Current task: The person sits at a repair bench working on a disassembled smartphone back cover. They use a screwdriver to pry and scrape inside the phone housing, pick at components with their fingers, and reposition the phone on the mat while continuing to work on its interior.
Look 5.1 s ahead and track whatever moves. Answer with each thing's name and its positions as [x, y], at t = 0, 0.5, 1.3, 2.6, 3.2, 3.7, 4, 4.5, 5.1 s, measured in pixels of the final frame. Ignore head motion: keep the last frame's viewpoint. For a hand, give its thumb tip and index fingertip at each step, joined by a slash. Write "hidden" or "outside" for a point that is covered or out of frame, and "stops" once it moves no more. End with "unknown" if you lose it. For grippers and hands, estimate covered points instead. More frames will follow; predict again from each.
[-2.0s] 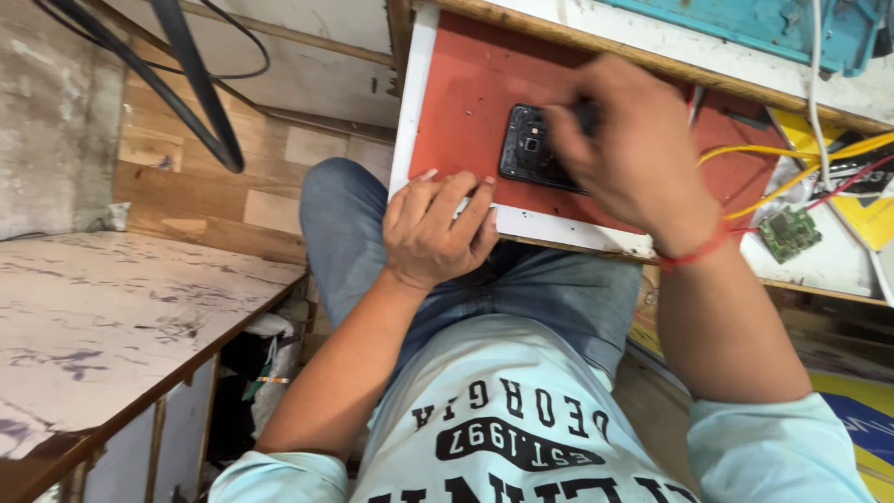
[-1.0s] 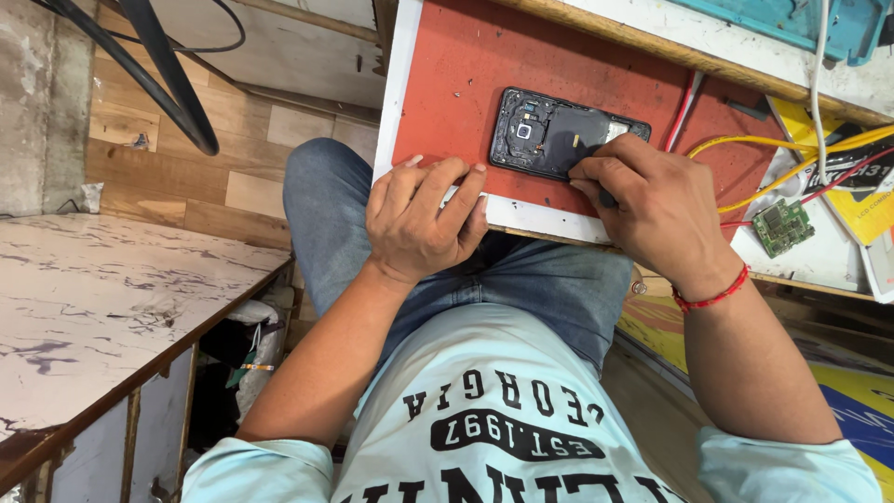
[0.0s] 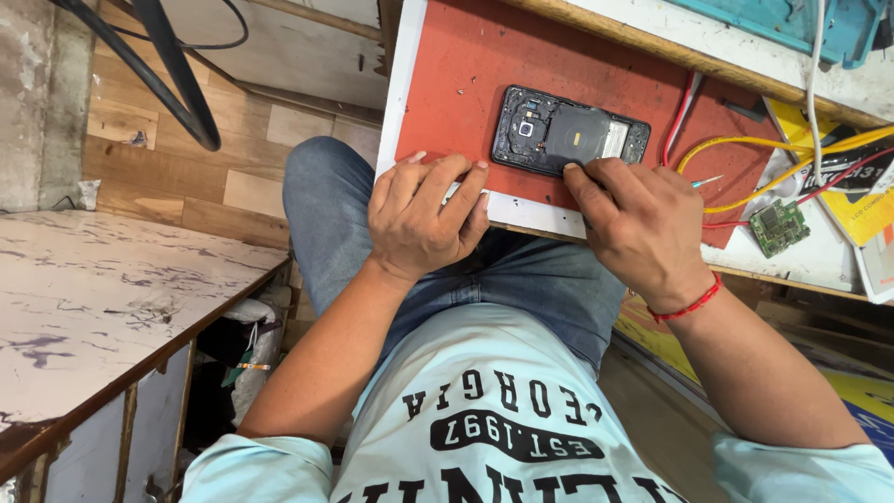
teal precision screwdriver: [694, 186] [693, 184] [678, 174] [634, 192] [634, 188] [613, 189] [628, 175] [610, 167] [585, 155]
left hand: [481, 190]/[480, 162] [482, 189]/[482, 162] [534, 199]/[549, 163] [539, 202]/[554, 163] [539, 201]/[554, 162] [538, 201]/[555, 161] [525, 202]/[521, 185] [515, 208]/[513, 185] [510, 214]/[508, 192]
right hand: [593, 205]/[569, 171] [590, 196]/[568, 172] [658, 178]/[727, 163] [609, 192]/[692, 198] [609, 189]/[690, 198] [590, 194]/[665, 202] [597, 178]/[635, 174] [570, 174]/[600, 149] [575, 184]/[591, 142]

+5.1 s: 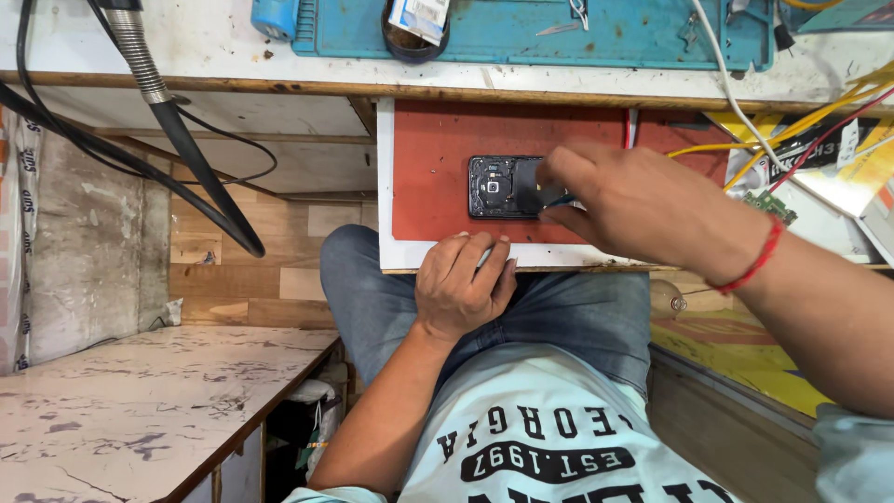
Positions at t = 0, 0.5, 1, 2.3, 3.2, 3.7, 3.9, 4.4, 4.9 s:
left hand: [509, 259]/[502, 240] [508, 260]/[501, 241] [501, 258]/[489, 245] [447, 212]/[435, 202] [446, 209]/[436, 201] [445, 212]/[437, 203] [445, 215]/[437, 205] stops
right hand: [553, 222]/[556, 185] [546, 216]/[563, 184] [549, 210]/[565, 183] [456, 165]/[442, 161] [571, 162]/[581, 155] [631, 179]/[634, 173] [633, 189]/[638, 183] [527, 183]/[528, 172] [525, 183]/[526, 173]

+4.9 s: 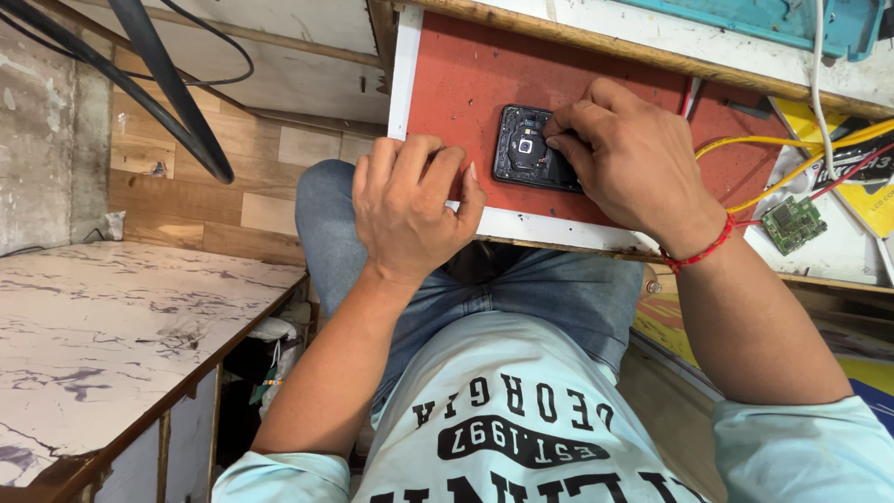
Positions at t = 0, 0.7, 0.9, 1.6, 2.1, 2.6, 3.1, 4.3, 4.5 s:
black smartphone with exposed back: [548, 151] [548, 151] [548, 151] [559, 161] [550, 161] [550, 162] [550, 163] [591, 175] [609, 178]
teal precision screwdriver: hidden hidden [634, 216] [618, 150] [605, 152] [605, 150] [576, 134] [563, 103] [568, 110]
left hand: [470, 169]/[461, 158] [470, 171]/[460, 161] [562, 261]/[541, 211] [516, 185]/[506, 145] [525, 197]/[508, 156] [525, 200]/[509, 157] [523, 202]/[508, 156] [519, 191]/[506, 148] [511, 187]/[497, 160]
right hand: [556, 143]/[558, 132] [601, 108]/[609, 100] [832, 174]/[740, 204] [590, 156]/[673, 143] [575, 157]/[649, 156] [576, 155]/[648, 154] [560, 148]/[618, 123] [541, 126]/[562, 93] [540, 125]/[566, 92]

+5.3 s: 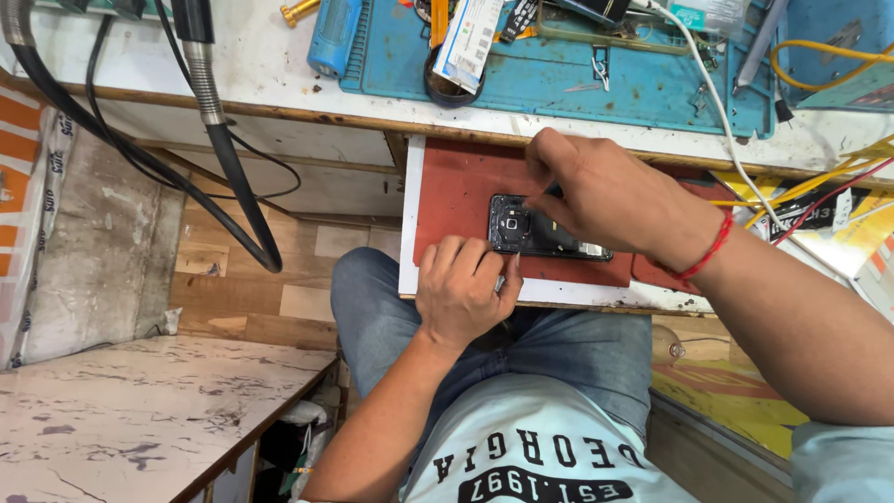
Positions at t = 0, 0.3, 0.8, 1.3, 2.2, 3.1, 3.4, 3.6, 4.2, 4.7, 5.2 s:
teal precision screwdriver: [550, 189] [558, 184] [465, 196] [449, 215] [643, 281] [653, 278] [771, 273] [699, 251] [673, 261] [678, 258] [668, 267]
left hand: [513, 259]/[495, 274] [511, 258]/[498, 266] [426, 229]/[409, 213] [420, 239]/[409, 221] [430, 245]/[421, 232] [434, 242]/[426, 232] stops
right hand: [536, 201]/[546, 171] [540, 194]/[545, 154] [463, 204]/[471, 202] [457, 213]/[469, 205] [612, 268]/[620, 264] [616, 267]/[621, 258] [768, 245]/[791, 233] [703, 252]/[731, 230] [664, 270]/[736, 270] [665, 261]/[737, 265] [659, 268]/[724, 276]

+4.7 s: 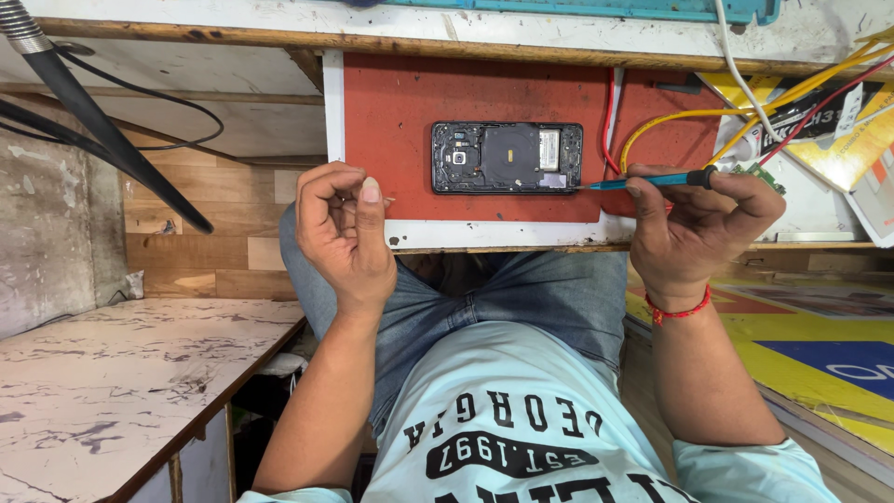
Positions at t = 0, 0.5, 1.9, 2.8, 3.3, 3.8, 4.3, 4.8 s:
teal precision screwdriver: [651, 180] [639, 192] [614, 168] hidden hidden hidden [481, 161] [471, 166]
left hand: [369, 186]/[358, 178] [369, 185]/[359, 177] [372, 186]/[365, 179] [381, 168]/[374, 166] [392, 158]/[382, 148] [452, 153]/[458, 137] [434, 152]/[440, 144] [431, 152]/[437, 148]
right hand: [636, 184]/[715, 184] [629, 193]/[699, 198] [607, 191]/[609, 155] [415, 111]/[414, 103] [417, 114]/[427, 98] [463, 137]/[465, 125] [450, 147]/[451, 133] [440, 151]/[445, 142]

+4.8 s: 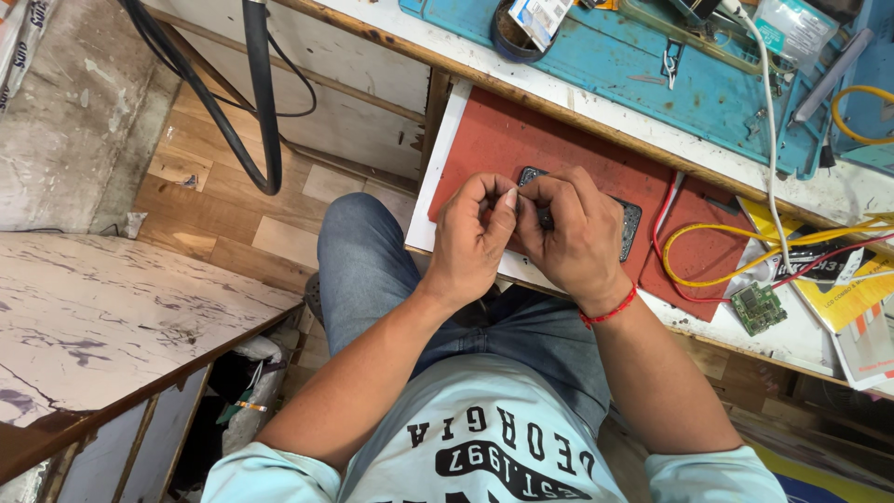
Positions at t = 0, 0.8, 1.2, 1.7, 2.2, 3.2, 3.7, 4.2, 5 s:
teal precision screwdriver: [545, 218] [642, 164] [697, 133] hidden hidden hidden hidden hidden hidden
left hand: [513, 195]/[515, 194] [515, 199]/[515, 205] [511, 196]/[520, 201] [511, 195]/[518, 202] [485, 190]/[475, 186] [514, 232]/[501, 210] [510, 230]/[498, 210] [492, 235]/[492, 211] [502, 232]/[508, 210]
right hand: [521, 197]/[531, 191] [530, 193]/[536, 192] [651, 105]/[681, 96] [527, 204]/[527, 188] [697, 240]/[703, 243] [638, 237]/[644, 234] [638, 227]/[639, 223] [625, 233]/[629, 228] [618, 227]/[628, 222]

